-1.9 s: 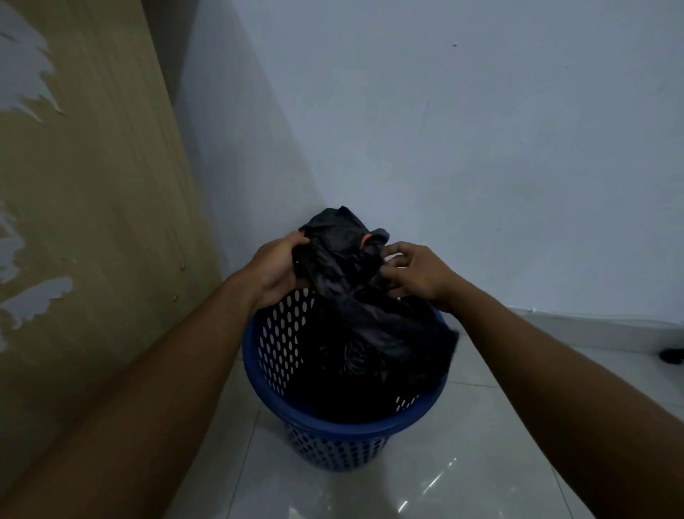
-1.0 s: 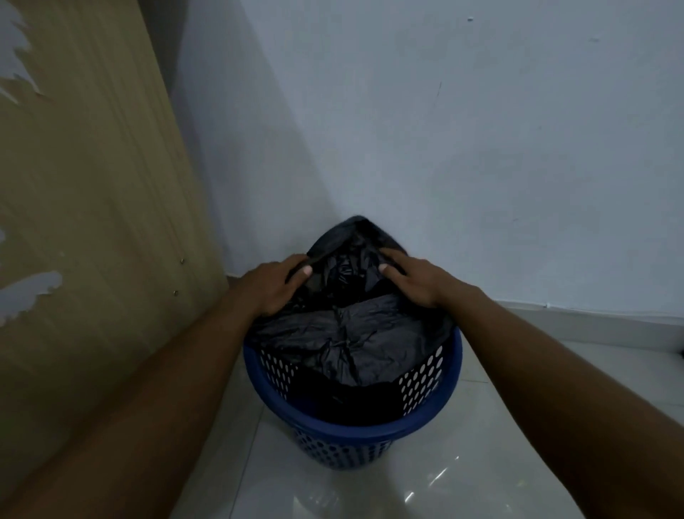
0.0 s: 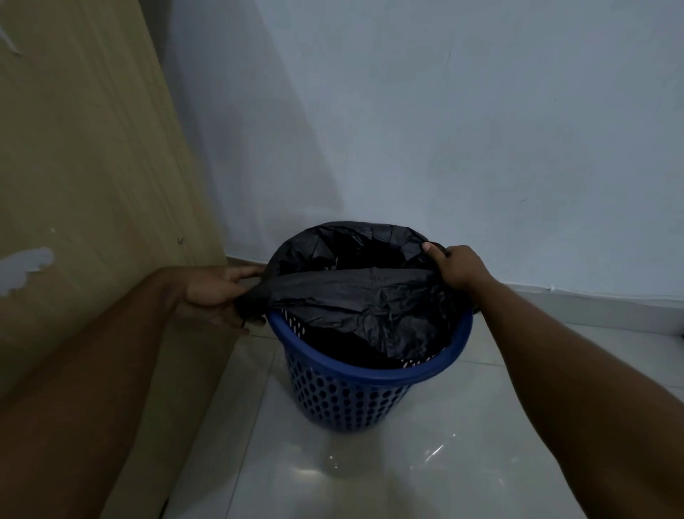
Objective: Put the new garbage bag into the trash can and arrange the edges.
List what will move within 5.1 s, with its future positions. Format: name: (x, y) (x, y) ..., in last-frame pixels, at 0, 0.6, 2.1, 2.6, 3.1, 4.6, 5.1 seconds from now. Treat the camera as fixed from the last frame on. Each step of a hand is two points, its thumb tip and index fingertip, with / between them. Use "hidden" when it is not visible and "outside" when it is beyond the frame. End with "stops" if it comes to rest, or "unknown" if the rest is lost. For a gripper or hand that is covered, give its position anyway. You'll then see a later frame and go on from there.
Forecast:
black garbage bag: (358, 291) (358, 288) (363, 301) (363, 298) (366, 298) (351, 352) (349, 360)
blue perforated trash can: (358, 345) (356, 337) (352, 351) (359, 350) (357, 344) (351, 360) (350, 365)
left hand: (269, 294)/(275, 270) (262, 250)/(267, 281) (276, 258)/(269, 256) (272, 260)/(265, 232) (272, 263)/(268, 234) (286, 258)/(283, 276) (322, 236)/(313, 262)
right hand: (424, 242)/(439, 274) (428, 237)/(446, 255) (458, 342)/(464, 353) (479, 306)/(464, 317) (471, 312)/(476, 316) (396, 254)/(399, 269) (390, 251)/(387, 269)

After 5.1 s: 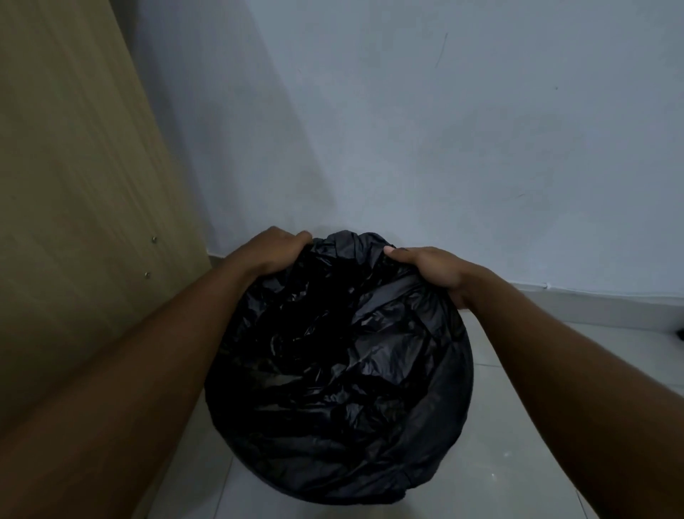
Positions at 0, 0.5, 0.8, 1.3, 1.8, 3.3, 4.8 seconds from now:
black garbage bag: (340, 366) (328, 381) (327, 386) (333, 394) (345, 398) (347, 412) (351, 424)
blue perforated trash can: (340, 375) (328, 390) (324, 394) (330, 402) (341, 406) (345, 418) (345, 430)
left hand: (309, 234)/(300, 262) (307, 247)/(288, 270) (327, 237)/(306, 254) (339, 250)/(322, 270) (349, 243)/(341, 263) (372, 284)/(365, 266) (378, 329)/(341, 286)
right hand: (382, 250)/(379, 269) (356, 261)/(343, 249) (351, 264)/(345, 236) (364, 254)/(355, 232) (350, 264)/(355, 268) (362, 261)/(369, 259) (363, 271)/(371, 291)

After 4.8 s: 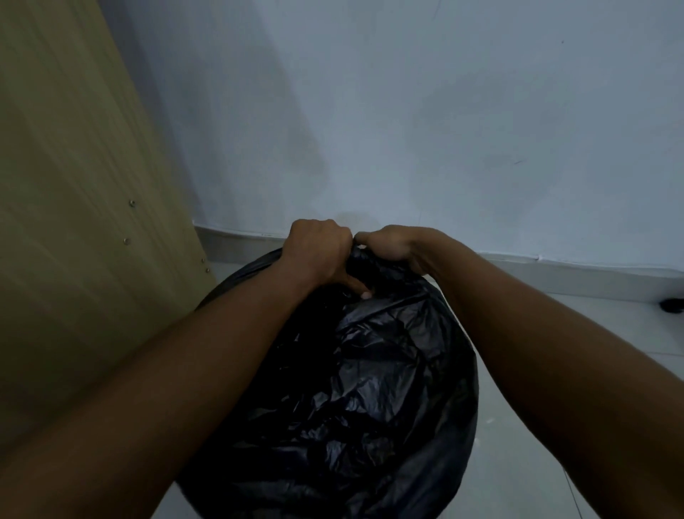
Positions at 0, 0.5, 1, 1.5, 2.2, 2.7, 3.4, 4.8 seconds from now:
black garbage bag: (342, 391) (333, 372) (307, 332) (295, 344) (298, 351) (297, 347) (298, 355) (321, 303)
blue perforated trash can: (337, 396) (329, 380) (307, 343) (295, 356) (298, 354) (302, 351) (304, 353) (322, 324)
left hand: (370, 298)/(332, 254) (362, 275)/(353, 213) (339, 393)/(339, 378) (310, 387)/(339, 340) (346, 362)/(330, 360) (359, 408)/(346, 347) (297, 363)/(326, 334) (267, 200)/(240, 221)
right hand: (355, 239)/(363, 261) (345, 250)/(370, 269) (348, 220)/(375, 248) (349, 231)/(359, 260) (345, 232)/(339, 256) (346, 233)/(335, 260) (346, 235)/(335, 259) (362, 208)/(378, 229)

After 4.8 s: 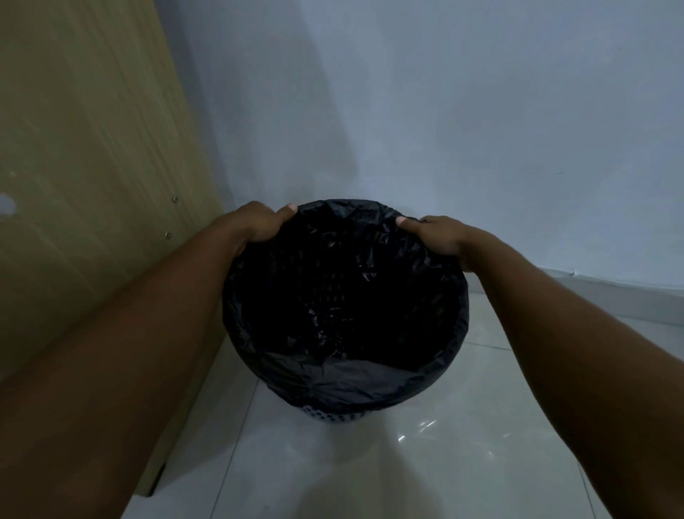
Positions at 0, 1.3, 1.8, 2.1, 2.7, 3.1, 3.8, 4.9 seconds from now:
black garbage bag: (345, 305) (361, 343) (369, 353) (373, 359) (373, 360) (376, 351) (386, 347) (409, 298)
blue perforated trash can: (345, 326) (361, 348) (369, 358) (373, 364) (373, 365) (376, 356) (386, 353) (392, 342)
left hand: (299, 202)/(271, 220) (348, 210)/(309, 240) (359, 213)/(331, 245) (369, 221)/(336, 247) (372, 218)/(336, 239) (341, 214)/(309, 238) (352, 215)/(323, 252) (294, 272)/(303, 298)
right hand: (393, 214)/(407, 235) (380, 205)/(389, 230) (365, 211)/(384, 247) (378, 217)/(384, 239) (368, 214)/(375, 238) (395, 209)/(405, 236) (353, 211)/(362, 232) (275, 331)/(291, 280)

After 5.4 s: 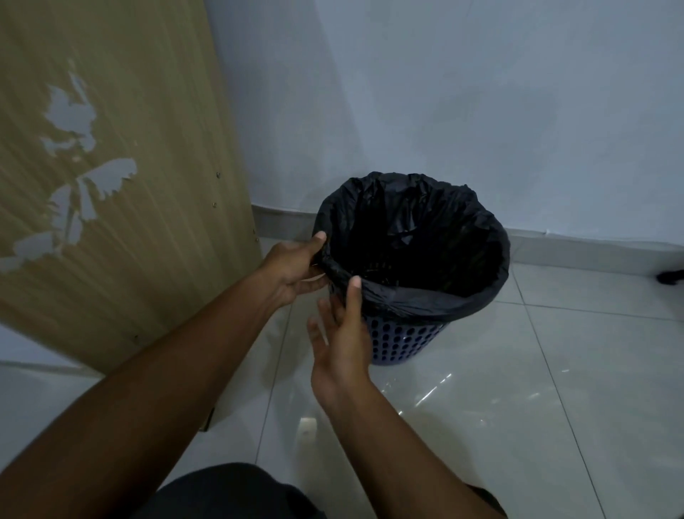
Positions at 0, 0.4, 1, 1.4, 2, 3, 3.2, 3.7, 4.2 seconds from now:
black garbage bag: (411, 246) (412, 248) (407, 246) (405, 244) (405, 244) (395, 239) (394, 238) (391, 240) (396, 249)
blue perforated trash can: (404, 284) (405, 284) (403, 274) (399, 276) (401, 272) (393, 273) (392, 272) (389, 271) (390, 277)
left hand: (327, 233)/(334, 248) (334, 243)/(342, 266) (360, 264)/(366, 291) (359, 272)/(359, 286) (392, 260)/(343, 242) (483, 285)/(481, 256) (482, 284)/(483, 257) (482, 283)/(482, 259) (355, 181)/(330, 176)
right hand: (347, 279)/(332, 284) (354, 281)/(341, 288) (390, 293)/(375, 301) (437, 298)/(415, 310) (421, 297)/(422, 302) (480, 271)/(463, 272) (488, 260)/(469, 266) (480, 231)/(471, 246) (487, 216)/(473, 237)

